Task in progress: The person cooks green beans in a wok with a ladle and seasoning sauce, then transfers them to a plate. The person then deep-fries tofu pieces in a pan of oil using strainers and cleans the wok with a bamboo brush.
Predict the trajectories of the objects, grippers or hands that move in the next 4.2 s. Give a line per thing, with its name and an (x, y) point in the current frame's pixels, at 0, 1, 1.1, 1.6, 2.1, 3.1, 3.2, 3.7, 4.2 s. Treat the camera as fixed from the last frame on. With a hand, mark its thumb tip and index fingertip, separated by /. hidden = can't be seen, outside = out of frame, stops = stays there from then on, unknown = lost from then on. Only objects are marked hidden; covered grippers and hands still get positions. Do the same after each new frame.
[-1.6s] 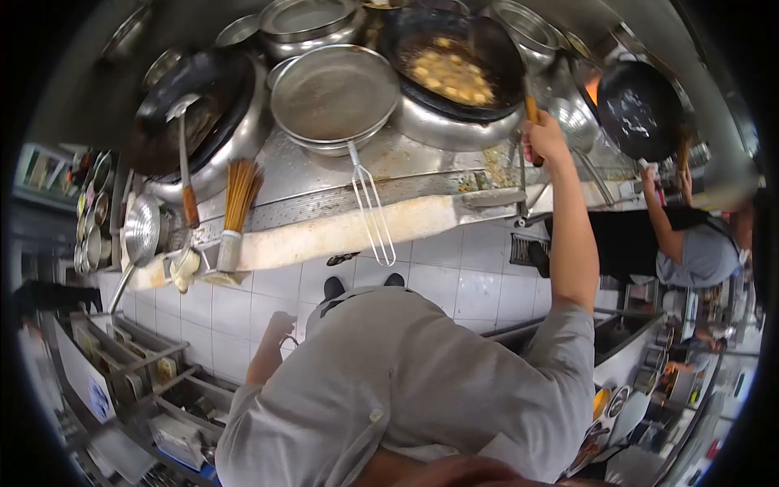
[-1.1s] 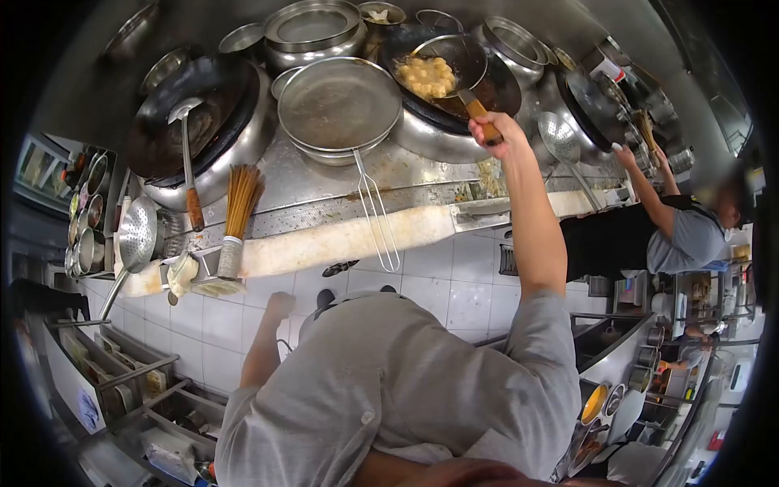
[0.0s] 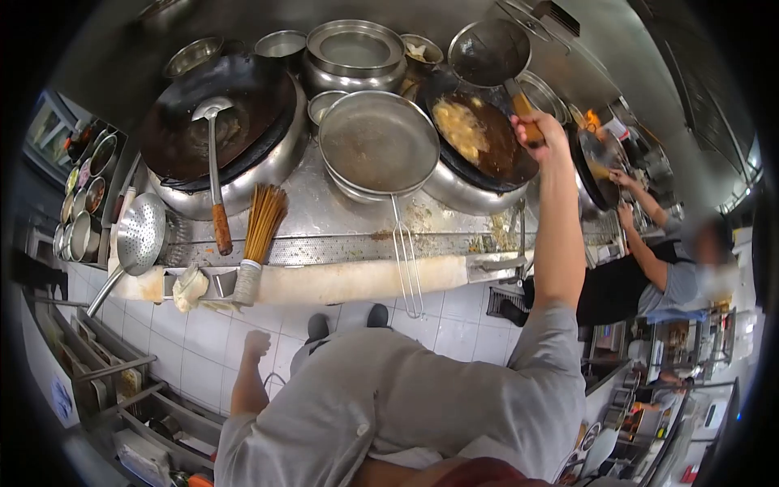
wooden-handled mesh strainer: (491, 56) (501, 111) (510, 122) (548, 151) (567, 154) (504, 124) (499, 122) (500, 108) (542, 132)
wire-handled flat sieve: (379, 142) (379, 142) (379, 142) (361, 100) (458, 37) (373, 141) stops
batch of fried tofu pieces: (460, 127) (460, 127) (460, 127) (460, 127) (460, 127) (470, 122) (468, 120) (486, 149) (486, 149)
left hand: (269, 338)/(270, 341) (388, 287)/(394, 283) (405, 282)/(414, 279) (366, 248)/(366, 229) (431, 67)/(428, 64) (341, 275)/(348, 270) (335, 275)/(343, 272) (325, 283)/(326, 268) (310, 278)/(303, 259)
right hand: (522, 114)/(518, 115) (510, 216)/(523, 195) (514, 224)/(525, 205) (544, 241)/(548, 226) (561, 260)/(567, 242) (523, 173)/(516, 174) (521, 175)/(515, 174) (519, 204)/(526, 182) (551, 205)/(554, 192)

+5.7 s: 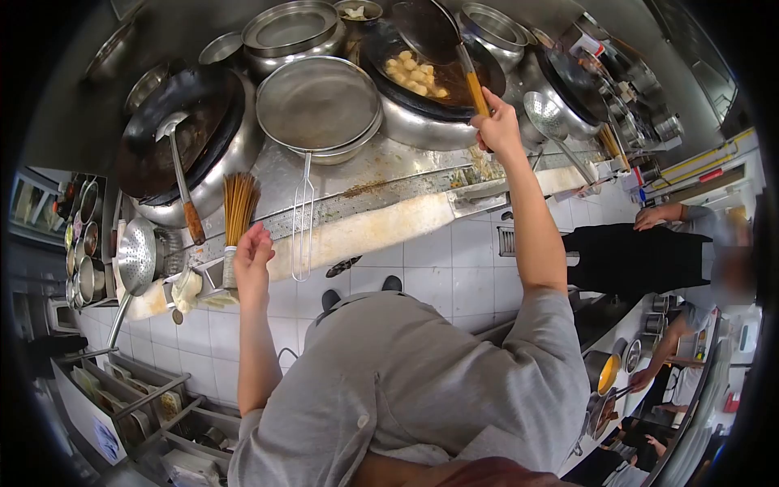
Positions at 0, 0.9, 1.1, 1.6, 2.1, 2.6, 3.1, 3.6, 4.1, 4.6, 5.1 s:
wooden-handled mesh strainer: (428, 32) (481, 47) (487, 55) (443, 58) (429, 38) (426, 54) (491, 50) (448, 69) (420, 47) (416, 32) (468, 42)
batch of fried tofu pieces: (415, 75) (415, 75) (415, 75) (420, 58) (412, 70) (425, 73) (437, 75) (423, 64) (413, 60) stops
left hand: (266, 238)/(261, 226) (271, 230)/(266, 215) (266, 238)/(260, 224) (257, 254)/(250, 241) (269, 244)/(263, 230) (298, 243)/(292, 229) (319, 237)/(324, 224) (309, 246)/(313, 230) (301, 253)/(307, 241) (298, 251)/(306, 246) (300, 242)/(306, 236)
right hand: (475, 122)/(481, 92) (507, 115)/(509, 98) (484, 105)/(483, 101) (453, 86)/(452, 86) (478, 124)/(482, 97) (490, 139)/(491, 112) (508, 109)/(505, 100) (450, 89)/(450, 89) (474, 122)/(469, 108) (475, 126)/(479, 95) (510, 123)/(510, 102)

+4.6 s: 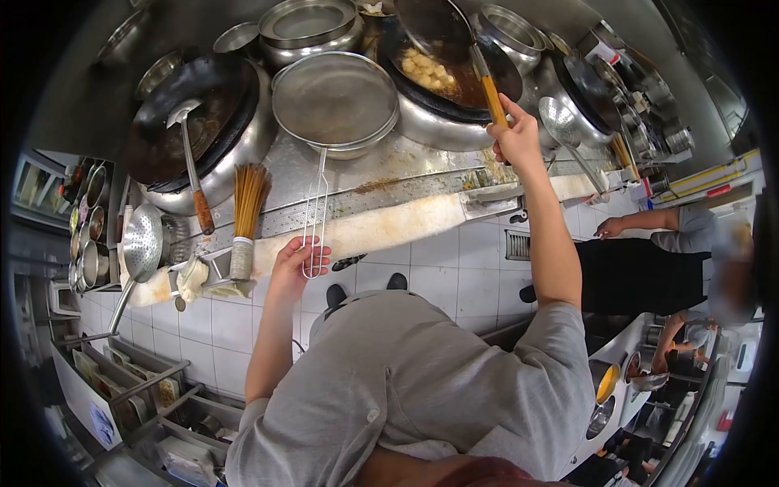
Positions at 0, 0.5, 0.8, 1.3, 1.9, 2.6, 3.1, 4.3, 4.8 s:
wooden-handled mesh strainer: (438, 32) (489, 46) (506, 60) (459, 60) (485, 65) (441, 57) (445, 66) (461, 73) (415, 64)
batch of fried tofu pieces: (427, 71) (427, 71) (427, 71) (450, 54) (491, 65) (435, 52) (439, 65) (455, 76) (404, 61)
right hand: (493, 130)/(499, 99) (527, 128)/(528, 108) (505, 107)/(506, 105) (467, 75)/(464, 76) (512, 102)/(508, 102) (451, 87)/(451, 86) (485, 114)/(478, 114) (497, 108)/(486, 108) (478, 158)/(466, 148)

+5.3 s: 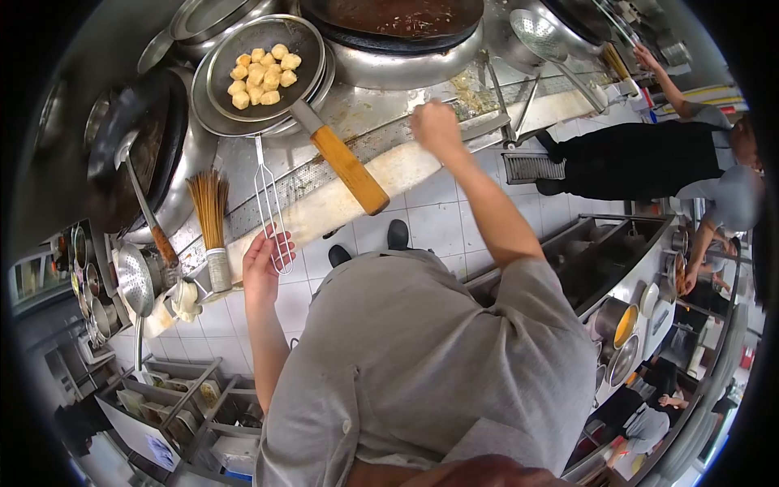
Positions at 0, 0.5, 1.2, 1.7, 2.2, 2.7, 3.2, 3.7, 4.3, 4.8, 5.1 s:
yellowish rag: (215, 301) (215, 301) hidden hidden hidden hidden (223, 295) (267, 296) hidden hidden hidden
left hand: (268, 240)/(275, 226) (243, 249)/(239, 239) (328, 238)/(328, 247) (383, 287)/(389, 269) (393, 242)/(388, 226) (298, 253)/(303, 252) (221, 300)/(221, 299) (244, 289)/(250, 288) (350, 304)/(360, 290) (495, 292)/(502, 280) (521, 293)/(528, 280)
right hand: (412, 123)/(413, 121) (420, 55)/(431, 78) (450, 320)/(454, 326) (432, 274)/(444, 265) (470, 159)/(472, 149) (452, 185)/(461, 169) (350, 258)/(348, 244) (281, 289)/(289, 283) (466, 253)/(467, 254) (511, 310)/(511, 309) (512, 315)/(511, 314)

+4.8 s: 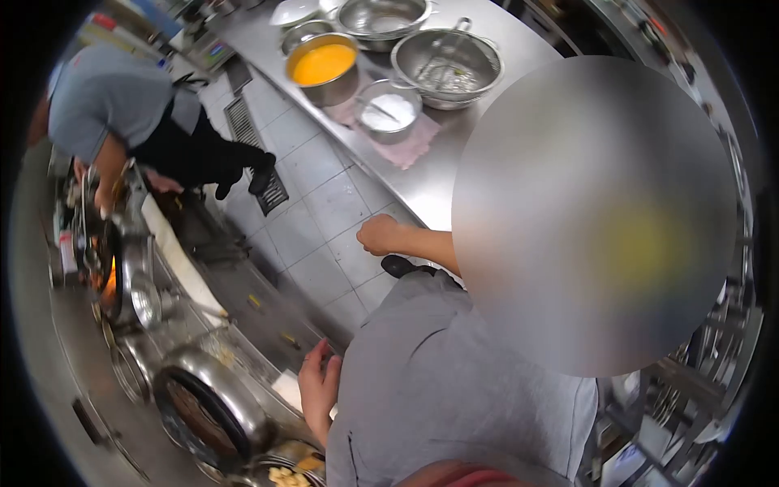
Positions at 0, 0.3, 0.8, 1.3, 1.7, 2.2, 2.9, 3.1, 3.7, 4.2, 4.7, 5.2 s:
steel ladle with wooden grip: outside outside outside outside outside outside outside outside outside outside outside (388, 480)
left hand: (334, 360)/(325, 343) (323, 332)/(311, 314) (339, 414)/(327, 405) (409, 486)/(396, 485) outside outside outside outside outside outside outside outside
right hand: (371, 248)/(372, 242) (376, 244)/(377, 240) (331, 334)/(328, 324) (389, 424)/(391, 410) (377, 466)/(392, 463) (366, 439)/(385, 441) outside outside outside outside outside (439, 465)/(418, 473)

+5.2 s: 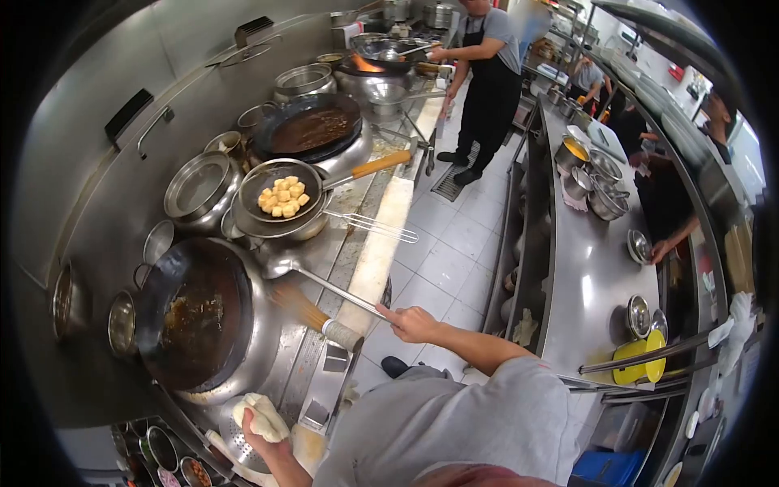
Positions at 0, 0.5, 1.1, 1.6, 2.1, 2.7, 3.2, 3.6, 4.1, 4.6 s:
bamboo wok brush: (315, 317) (314, 317) (339, 323) (211, 333) (197, 343) (224, 308) (187, 314) (258, 284) (338, 276) (347, 263)
bundled white cloth: (262, 418) (271, 382) (270, 419) (280, 478) outside outside (228, 360) (224, 367) (206, 398) (199, 390)
left hand: (241, 411)/(251, 400) (249, 373)/(260, 366) (254, 409)/(260, 400) (270, 478)/(266, 468) outside (274, 486)/(271, 476) (213, 358)/(225, 349) (211, 363)/(215, 360) (197, 388)/(199, 387) (192, 384)/(188, 385)
right hand: (395, 327)/(380, 305) (339, 347)/(334, 320) (371, 335)/(357, 318) (220, 330)/(204, 321) (204, 339)/(195, 331) (218, 302)/(210, 297) (197, 313)/(188, 303) (289, 303)/(276, 280) (368, 295)/(361, 272) (378, 289)/(373, 266)

